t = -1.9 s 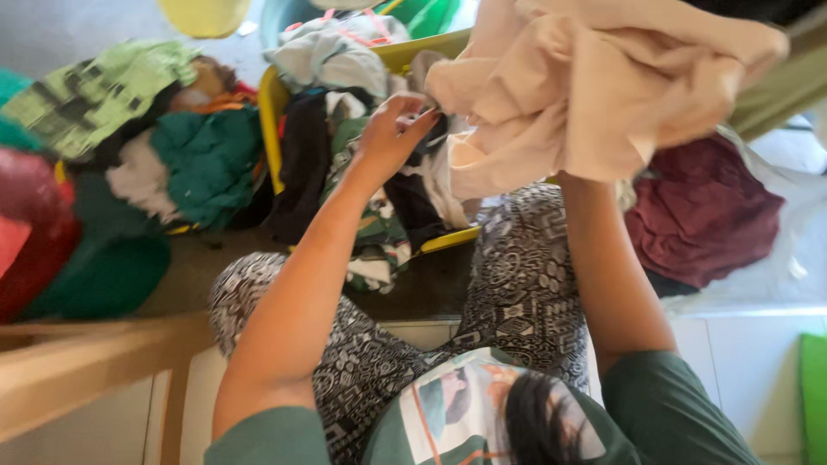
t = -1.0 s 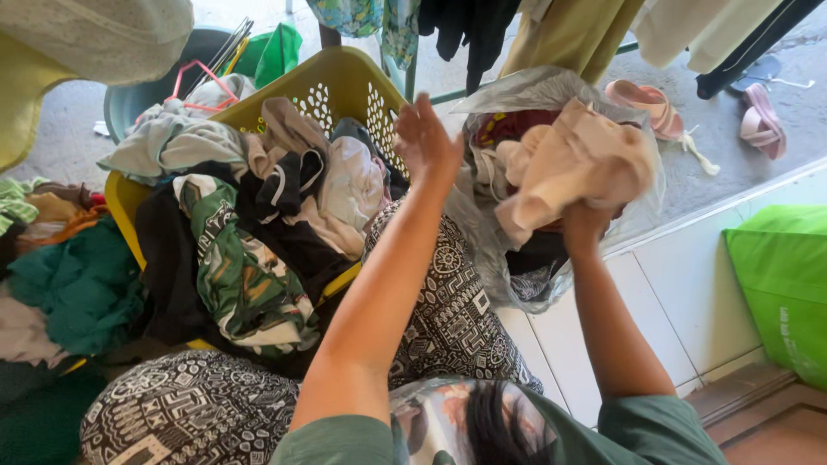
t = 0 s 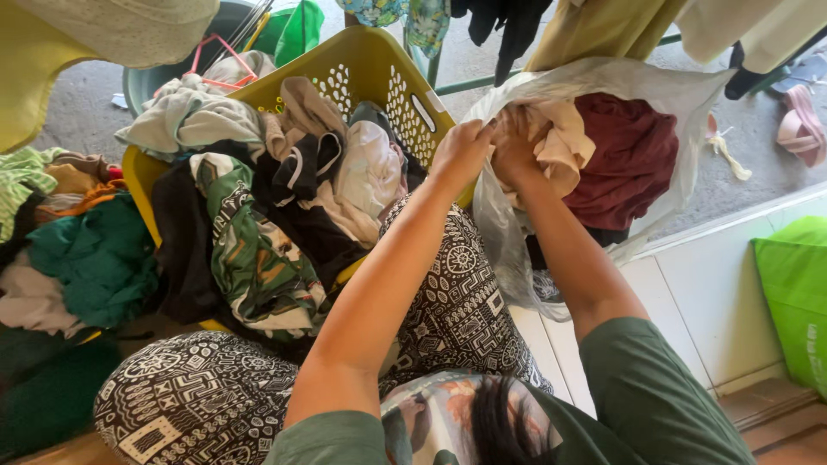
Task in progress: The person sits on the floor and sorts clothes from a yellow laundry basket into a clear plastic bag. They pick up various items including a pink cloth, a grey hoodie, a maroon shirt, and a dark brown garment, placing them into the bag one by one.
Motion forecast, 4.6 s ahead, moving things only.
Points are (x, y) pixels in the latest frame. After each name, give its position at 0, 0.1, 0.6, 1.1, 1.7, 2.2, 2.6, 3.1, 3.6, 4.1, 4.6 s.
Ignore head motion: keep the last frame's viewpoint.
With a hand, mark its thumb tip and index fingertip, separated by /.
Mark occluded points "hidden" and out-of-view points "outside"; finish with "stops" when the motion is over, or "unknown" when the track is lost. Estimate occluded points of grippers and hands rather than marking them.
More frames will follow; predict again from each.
pale pink cloth: (558, 145) (558, 140) (533, 141) (563, 135) stops
green camouflage garment: (252, 245) (252, 245) (252, 245) (252, 245) (301, 231) (359, 149) (386, 126) (348, 135) (430, 112) (523, 86) (632, 56)
plain black garment: (184, 245) (184, 245) (184, 245) (184, 245) (184, 245) (300, 229) (262, 207) (299, 202) (311, 125) (299, 164) (651, 148)
clear plastic bag: (588, 181) (588, 179) (576, 175) (576, 161) stops
left hand: (491, 126)/(484, 138) (490, 124)/(484, 137) (483, 119)/(482, 140) (437, 132)/(414, 108) (286, 167)/(260, 143) (344, 196)/(313, 158) (234, 159)/(234, 146) (298, 141)/(249, 111) (300, 159)/(279, 137) (321, 174)/(262, 121) (449, 204)/(440, 151)
right hand: (497, 147)/(497, 118) (494, 142)/(497, 112) (512, 157)/(521, 114) (527, 143)/(523, 133) (287, 222)/(257, 144) (348, 124)/(345, 107) (389, 80)/(391, 52) (327, 168)/(323, 166) (347, 123)/(329, 123) (308, 235)/(297, 132) (598, 132)/(611, 95)

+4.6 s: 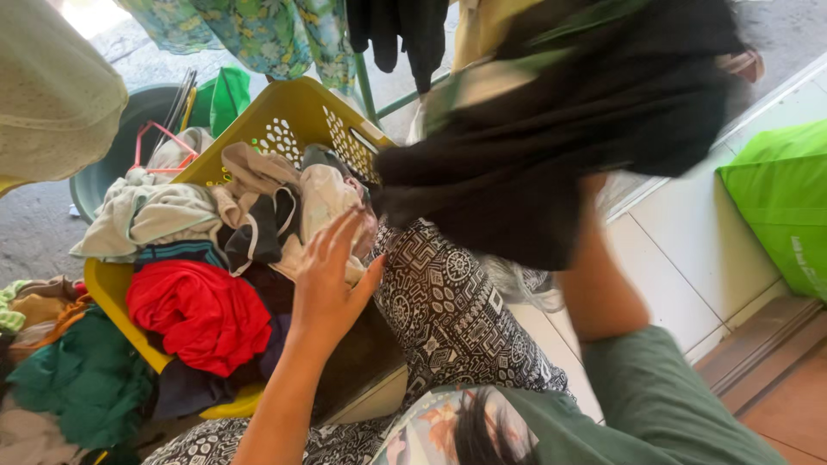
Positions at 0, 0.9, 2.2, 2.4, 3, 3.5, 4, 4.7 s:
green camouflage garment: (517, 65) (527, 178) (522, 184) stops
plain black garment: (556, 149) (487, 195) (497, 185) (497, 185) (497, 185) (497, 185) hidden hidden
clear plastic bag: (530, 278) (539, 165) (539, 156) (549, 154) (609, 152) (590, 149) (390, 220) (390, 220)
red garment: (200, 313) (200, 313) (200, 313) (200, 313) (200, 313) (200, 313) (200, 313) (211, 340)
black garment with white trim: (262, 226) (262, 226) (262, 226) (262, 226) (262, 226) (262, 226) (262, 226) (239, 220)
left hand: (384, 258)/(357, 213) (509, 249)/(515, 248) (524, 230)/(524, 218) (519, 230)/(525, 215) (523, 223)/(530, 213) (528, 229)/(537, 190) (199, 278)/(177, 260) (234, 338)/(172, 303)
right hand: (505, 145)/(508, 106) (532, 233)/(511, 196) (564, 194)/(591, 156) (581, 223)/(642, 187) (766, 178)/(794, 165) (686, 159)/(747, 128) (310, 239)/(280, 199) (221, 214)/(224, 204)

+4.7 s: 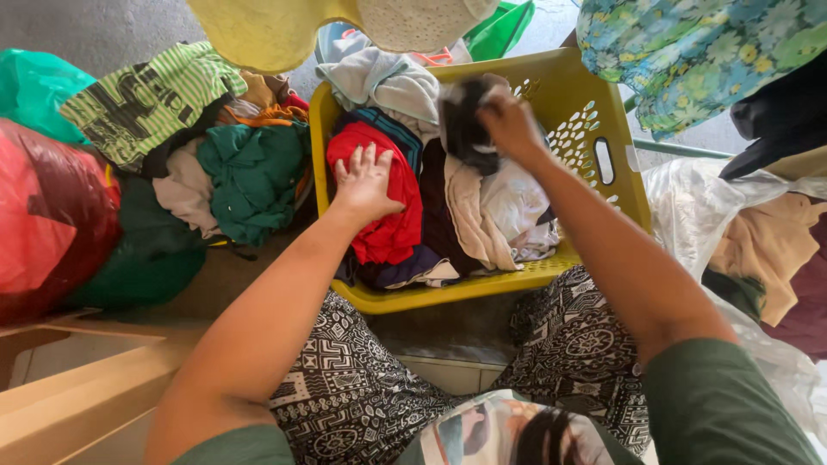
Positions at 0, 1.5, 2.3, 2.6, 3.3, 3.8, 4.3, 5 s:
red garment: (377, 194) (531, 117) (477, 169) (528, 176) (522, 161) (609, 169) (740, 181) hidden
navy garment with teal stripes: (392, 132) (376, 176) (486, 107) (516, 104) (489, 170) (501, 237) (697, 180) hidden
light grey cloth with mint trim: (385, 84) (385, 84) (378, 96) (378, 115) (395, 105) (518, 166) (557, 148) (438, 116)
left hand: (400, 208)/(386, 145) (369, 192)/(375, 183) (410, 132)/(402, 121) (377, 219)/(379, 194) (425, 131)/(424, 129) (459, 174)/(456, 125) (438, 211)/(427, 197) (470, 160)/(457, 124)
right hand: (477, 108)/(482, 102) (564, 68)/(570, 32) (525, 83)/(523, 61) (566, 78)/(566, 60) (497, 160)/(482, 82) (555, 170)/(538, 115) (715, 99)/(768, 23) (455, 193)/(462, 114)

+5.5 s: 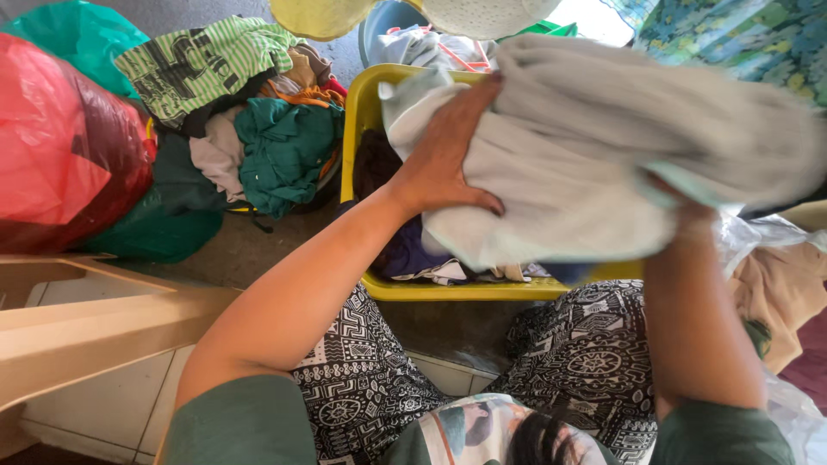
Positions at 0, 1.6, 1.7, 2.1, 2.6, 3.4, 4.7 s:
clear plastic bag: (769, 304) (769, 304) (769, 304) (769, 304) outside outside outside
red garment: hidden hidden outside outside outside outside (808, 314)
navy garment with teal stripes: hidden hidden hidden hidden hidden outside (780, 314)
light grey cloth with mint trim: (581, 149) hidden outside outside outside outside outside
left hand: (506, 205)/(502, 89) (530, 191)/(546, 161) (552, 203)/(568, 175) (788, 266)/outside (796, 226)/(776, 222) outside/(821, 226) (813, 228)/(816, 215)

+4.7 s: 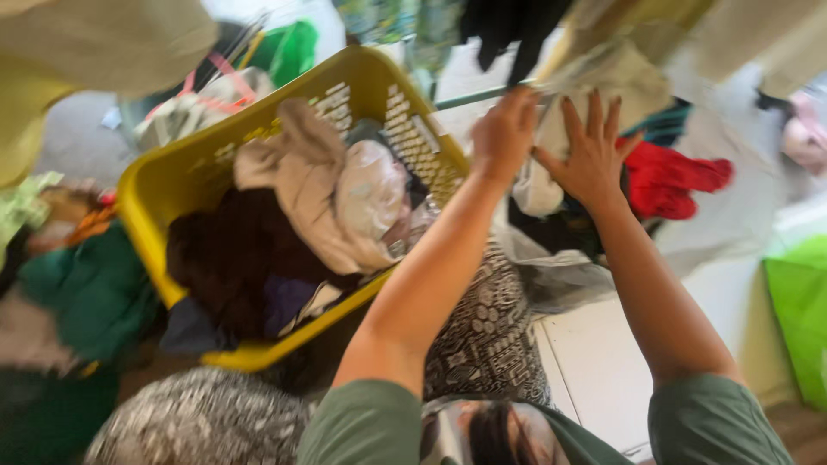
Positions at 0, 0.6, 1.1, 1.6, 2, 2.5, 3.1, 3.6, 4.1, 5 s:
clear plastic bag: (620, 187) (501, 210) stops
light grey cloth with mint trim: (594, 110) (504, 157) stops
dark brown garment: (239, 258) (239, 258) (257, 256) (237, 243) (285, 180) (240, 204) (274, 197) (266, 183) (258, 196) (299, 152)
left hand: (535, 102)/(533, 89) (292, 216)/(273, 209) (258, 273)/(238, 264) (263, 277)/(208, 224) (256, 233)/(234, 213) (132, 232)/(144, 210) (230, 245)/(214, 218) (145, 223)/(147, 206) (100, 234)/(96, 226) (272, 258)/(209, 204)
right hand: (535, 153)/(569, 98) (505, 134)/(498, 115) (293, 267)/(256, 240) (248, 188)/(242, 186) (388, 7)/(370, 12) (340, 54)/(338, 46) (276, 124)/(268, 111) (327, 78)/(311, 64) (335, 91)/(312, 78) (326, 72)/(292, 70)

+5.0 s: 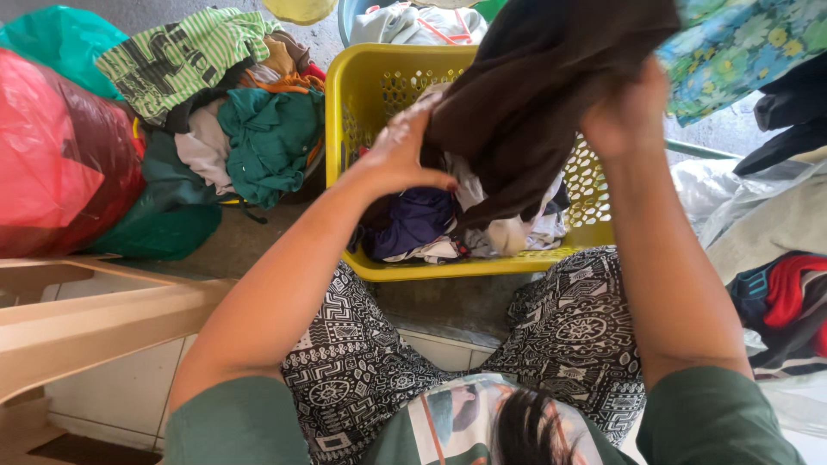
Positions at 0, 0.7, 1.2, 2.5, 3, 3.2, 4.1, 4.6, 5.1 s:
dark brown garment: (543, 97) (451, 147) (458, 114) (602, 135) (479, 86) (481, 118) (471, 158) (455, 170) (469, 149)
left hand: (450, 175)/(435, 95) (390, 71)/(417, 56) (385, 78)/(364, 42) (439, 129)/(442, 118) (243, 48)/(215, 28) (299, 71)/(267, 28) (447, 109)/(453, 97) (464, 113)/(458, 115) (431, 102)/(407, 66)
right hand: (638, 36)/(605, 16) (481, 172)/(483, 153) (563, 70)/(540, 72) (744, 51)/(744, 14) (703, 37)/outside (645, 46)/(668, 14) (509, 105)/(508, 89) (467, 160)/(483, 151) (523, 79)/(530, 75)

